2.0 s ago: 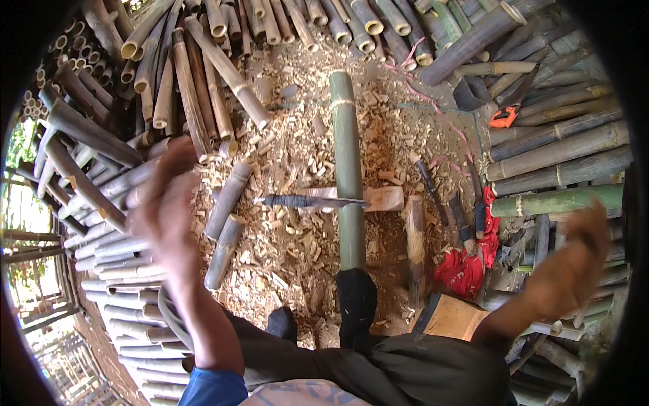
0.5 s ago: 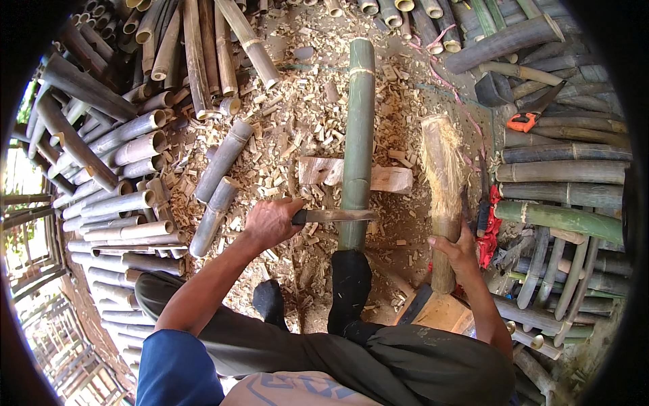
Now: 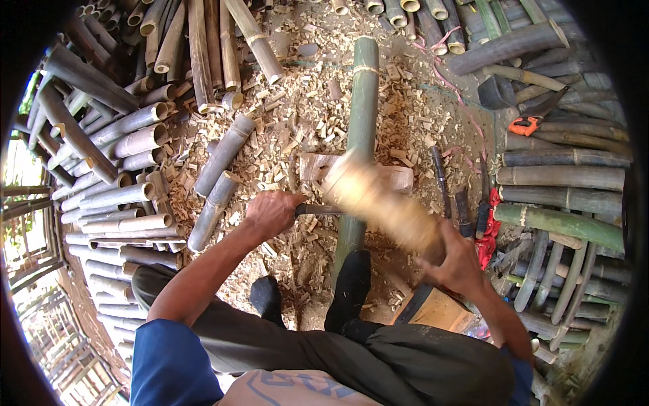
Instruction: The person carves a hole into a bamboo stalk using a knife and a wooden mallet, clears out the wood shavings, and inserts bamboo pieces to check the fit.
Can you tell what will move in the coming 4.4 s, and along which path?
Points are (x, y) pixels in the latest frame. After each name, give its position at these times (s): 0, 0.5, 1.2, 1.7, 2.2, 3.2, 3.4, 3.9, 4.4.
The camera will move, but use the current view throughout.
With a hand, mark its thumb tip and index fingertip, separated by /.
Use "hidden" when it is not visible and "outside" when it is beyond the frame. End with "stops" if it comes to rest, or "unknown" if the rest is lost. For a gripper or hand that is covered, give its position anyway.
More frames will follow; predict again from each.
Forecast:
long knife with black wrapped handle: (316, 209) (330, 206) (328, 209) (326, 205) (319, 198) (333, 174) (332, 175) (338, 173) (332, 173)
wooden club mallet: (390, 210) (379, 223) (344, 295) (361, 234) (378, 208) (434, 157) (430, 152) (450, 112) (370, 129)
left hand: (295, 212)/(290, 206) (299, 198)/(298, 201) (293, 200)/(293, 202) (293, 202)/(292, 203) (297, 197)/(296, 196) (321, 181)/(292, 178) (319, 180)/(295, 180) (324, 180)/(298, 175) (315, 182)/(304, 174)
right hand: (415, 264)/(431, 215) (418, 213)/(412, 199) (404, 251)/(396, 238) (417, 224)/(406, 212) (423, 208)/(412, 191) (433, 234)/(452, 188) (426, 232)/(455, 185) (419, 189)/(455, 152) (387, 196)/(402, 163)

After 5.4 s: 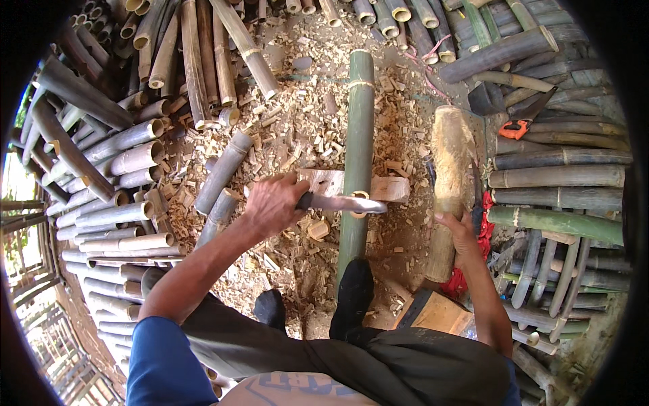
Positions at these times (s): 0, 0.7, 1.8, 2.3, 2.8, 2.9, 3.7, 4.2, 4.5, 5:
long knife with black wrapped handle: (333, 203) (317, 219) (294, 170) (327, 219) (330, 217) (325, 216) (314, 203) (336, 190) (336, 192) (316, 219)
wooden club mallet: (448, 188) (360, 256) (328, 276) (337, 281) (377, 267) (369, 230) (400, 150) (429, 209) (428, 210) (425, 220)
left hand: (303, 203)/(299, 193) (284, 217)/(280, 218) (292, 203)/(285, 208) (294, 218)/(292, 220) (295, 218)/(292, 218) (293, 216)/(290, 216) (302, 215)/(299, 208) (322, 199)/(301, 202) (321, 201)/(298, 201) (317, 221)/(294, 212)
right hand: (437, 218)/(437, 206) (405, 235)/(389, 208) (388, 254)/(370, 231) (392, 273)/(379, 243) (399, 229)/(391, 217) (407, 219)/(399, 202) (426, 196)/(436, 159) (426, 251)/(444, 220) (425, 257)/(438, 221) (426, 261)/(442, 226)

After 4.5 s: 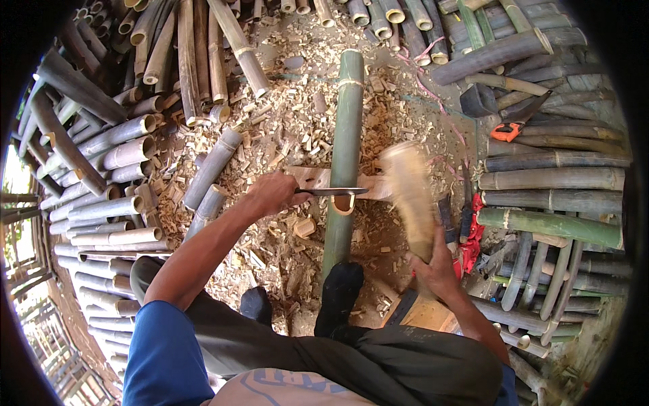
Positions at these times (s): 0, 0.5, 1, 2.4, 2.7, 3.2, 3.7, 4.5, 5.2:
long knife with black wrapped handle: (324, 191) (303, 217) (300, 191) (266, 168) (255, 161) stops
wooden club mallet: (414, 208) (411, 220) (354, 200) (368, 186) (408, 227) (402, 238) stops
short broad carving knife: (446, 218) (446, 218) (446, 218) (446, 218) (446, 218) (446, 218) (446, 220) (353, 197) (307, 163)
left hand: (309, 199)/(287, 198) (305, 219)/(282, 209) (293, 199)/(269, 196) (265, 188)/(260, 179) (278, 201)/(260, 176) (287, 215)/(283, 212) (290, 344)/(401, 282) (378, 260)/(404, 245) (394, 203)/(380, 153)
right hand: (412, 258)/(427, 222) (413, 262)/(431, 228) (379, 243)/(394, 202) (391, 225)/(404, 193) (387, 255)/(409, 240) (438, 237)/(450, 228) (444, 232)/(454, 225) (378, 247)/(377, 242) (383, 203)/(375, 189)

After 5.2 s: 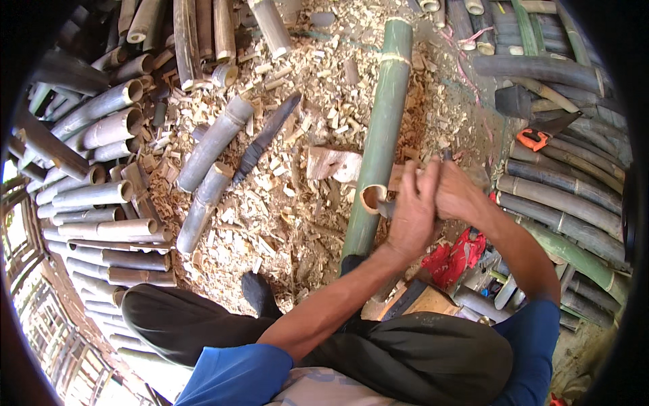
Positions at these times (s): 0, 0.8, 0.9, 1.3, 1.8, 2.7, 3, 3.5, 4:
short broad carving knife: (387, 209) (358, 245) (356, 229) (367, 252) (343, 231) (382, 209) (348, 243) (347, 241) (396, 199)
left hand: (427, 207)/(427, 156) (308, 277)/(305, 257) (305, 254)/(304, 243) (333, 288)/(323, 272) (327, 269)/(304, 256) (339, 212)/(340, 206) (315, 268)/(305, 261) (341, 279)/(323, 265) (355, 223)/(351, 220)
right hand: (414, 203)/(407, 186) (371, 224)/(350, 227) (365, 221)/(346, 223) (372, 225)/(359, 235) (352, 206)/(340, 216) (370, 203)/(355, 201) (359, 223)/(347, 231) (349, 218)/(341, 229) (375, 202)/(351, 196)

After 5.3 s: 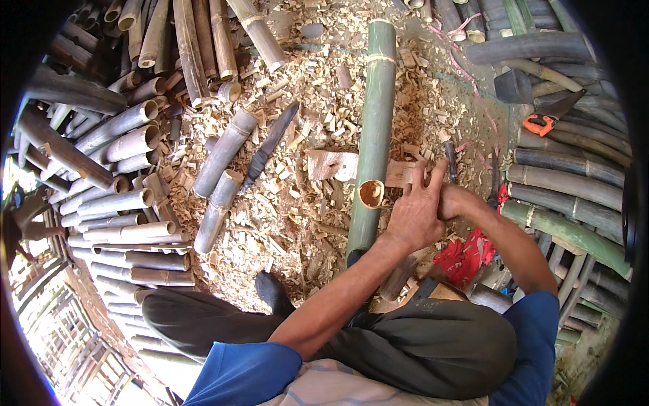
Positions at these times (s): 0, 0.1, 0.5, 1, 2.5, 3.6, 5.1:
short broad carving knife: (385, 205) (378, 207) (383, 264) (451, 236) (438, 288) (427, 247) (356, 259)
short gray bamboo piece: (217, 211) (217, 211) (217, 211) (215, 210) (409, 204) (368, 234) (244, 229)
left hand: (432, 217)/(439, 159) (428, 232)/(441, 172) (379, 252)/(423, 222) (232, 203)/(209, 188) (391, 227)/(421, 193) (400, 262)/(410, 228) (356, 287)/(336, 270)
right hand: (418, 210)/(414, 203) (415, 225)/(411, 218) (370, 234)/(370, 233) (437, 238)/(451, 229) (493, 189)/(486, 139) (427, 248)/(437, 249) (375, 219)/(365, 231)

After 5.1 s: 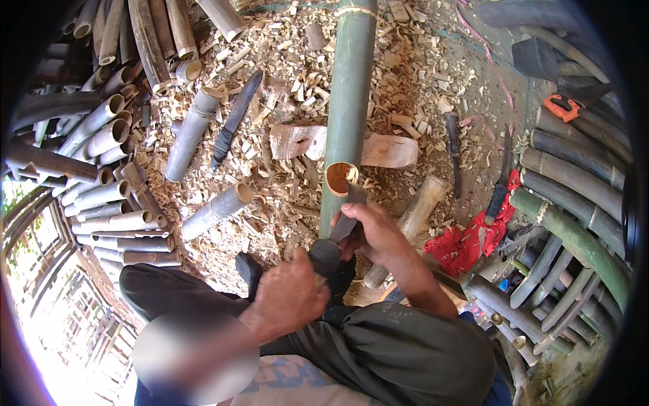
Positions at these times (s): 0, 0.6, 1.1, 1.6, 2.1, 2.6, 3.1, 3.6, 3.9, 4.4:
short broad carving knife: (335, 242) (300, 213) (345, 170) (318, 226) (316, 213) (341, 169) (424, 203) (439, 117) (437, 249) (386, 220)
left hand: (319, 283)/(299, 263) (282, 251)/(268, 234) (296, 196)/(291, 195) (297, 264)/(287, 255) (298, 252)/(289, 231) (296, 196)/(297, 192) (402, 227)/(447, 206) (383, 169)/(356, 105) (403, 236)/(432, 171) (308, 302)/(373, 208)
right hand: (347, 206)/(336, 218) (317, 188)/(310, 196) (342, 179)/(321, 174) (326, 202)/(320, 219) (322, 197)/(317, 206) (340, 173)/(318, 170) (374, 210)/(371, 206) (364, 146)/(370, 141) (385, 194)/(388, 188) (376, 220)/(383, 206)

